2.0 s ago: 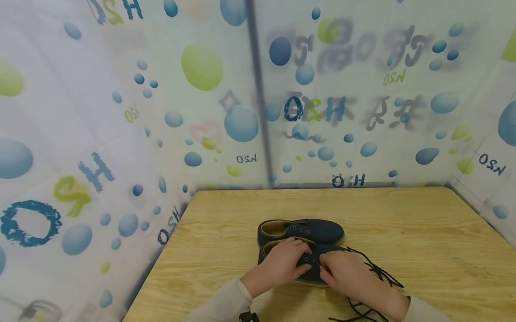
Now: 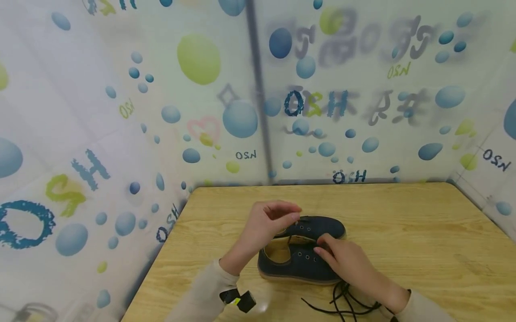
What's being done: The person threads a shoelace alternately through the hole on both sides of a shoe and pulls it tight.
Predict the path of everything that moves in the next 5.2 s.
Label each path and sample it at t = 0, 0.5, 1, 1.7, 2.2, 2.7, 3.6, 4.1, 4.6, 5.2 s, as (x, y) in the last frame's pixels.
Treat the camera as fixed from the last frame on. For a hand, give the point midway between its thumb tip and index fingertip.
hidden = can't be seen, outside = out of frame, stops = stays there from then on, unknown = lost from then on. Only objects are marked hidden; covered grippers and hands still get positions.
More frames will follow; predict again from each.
black shoelace: (313, 231) (339, 292) (339, 291) (339, 291) (338, 293) (338, 293) (337, 294) (311, 232) (285, 220) (284, 222)
left hand: (295, 212) (306, 248) (306, 243) (307, 236) (307, 242) (307, 241) (312, 240) (310, 209) (265, 242) (283, 258)
right hand: (310, 250) (309, 241) (308, 240) (310, 239) (310, 241) stops

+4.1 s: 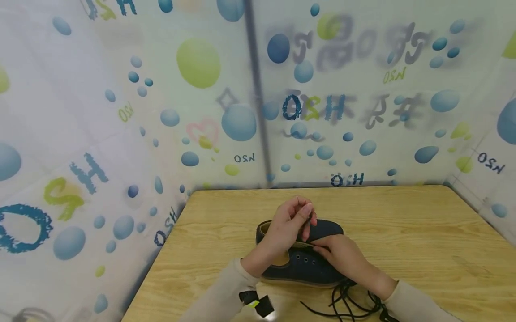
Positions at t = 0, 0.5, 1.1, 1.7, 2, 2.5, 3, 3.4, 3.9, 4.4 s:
black shoelace: (310, 234) (284, 223) (283, 224) (290, 275) (293, 283) (293, 283) (306, 283) (310, 285) (311, 285) (297, 249)
left hand: (309, 211) (265, 245) (282, 260) (299, 246) (303, 242) (303, 247) (295, 253) (295, 256) (297, 259) (285, 250)
right hand: (308, 247) (308, 247) (308, 247) (304, 237) (300, 243) (305, 250) (307, 263) (303, 264) (301, 261) (302, 259)

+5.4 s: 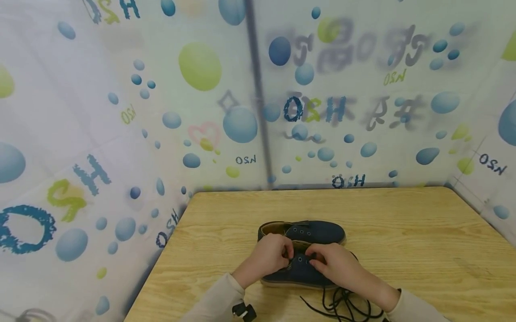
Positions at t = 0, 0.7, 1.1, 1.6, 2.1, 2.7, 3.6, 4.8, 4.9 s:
black shoelace: (297, 253) (295, 254) (290, 251) (269, 230) (252, 216) (255, 222) (301, 245) (313, 245) (319, 240)
left hand: (284, 261) (285, 263) (280, 250) (237, 214) (206, 177) (217, 173) (278, 253) (294, 251) (294, 251)

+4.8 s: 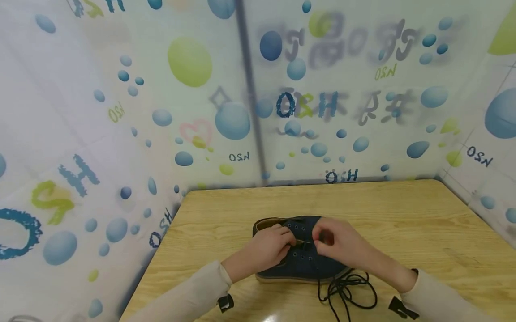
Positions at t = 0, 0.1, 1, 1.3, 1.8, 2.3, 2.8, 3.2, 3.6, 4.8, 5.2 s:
black shoelace: (307, 241) (313, 236) (300, 224) (301, 238) (312, 257) (312, 258) (313, 259) (312, 258) (312, 259) (313, 259) (283, 248)
left hand: (289, 247) (289, 247) (289, 247) (289, 247) (289, 247) (291, 246) (290, 246) (289, 246) (291, 247) (298, 245) (277, 246)
right hand: (310, 244) (313, 229) (300, 228) (302, 237) (301, 242) (299, 239) (299, 239) (298, 241) (298, 242) (298, 237) (302, 239)

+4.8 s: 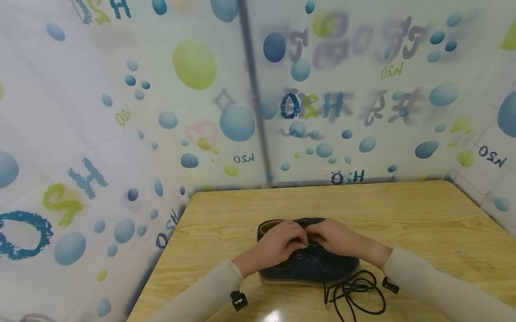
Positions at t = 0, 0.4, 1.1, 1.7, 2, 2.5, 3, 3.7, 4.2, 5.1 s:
black shoelace: (318, 261) (287, 250) (255, 243) (257, 256) (281, 255) (288, 259) (293, 256) (299, 251) (295, 233) (271, 225)
left hand: (303, 247) (281, 248) (222, 249) (268, 238) (285, 251) (293, 255) (295, 255) (298, 255) (289, 219) (254, 194)
right hand: (302, 239) (307, 241) (305, 247) (299, 250) (297, 259) stops

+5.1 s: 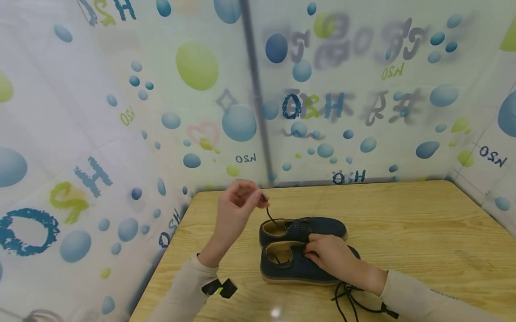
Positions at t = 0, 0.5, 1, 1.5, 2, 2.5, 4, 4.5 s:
black shoelace: (274, 223) (287, 252) (288, 253) (292, 252) (282, 242) (273, 221) (298, 243) (300, 244)
left hand: (257, 192) (283, 256) (285, 261) (289, 254) (290, 230) (275, 197) (290, 245) (290, 248)
right hand: (300, 257) (300, 257) (301, 257) (301, 257) (300, 256) (299, 256) (298, 242) (298, 242)

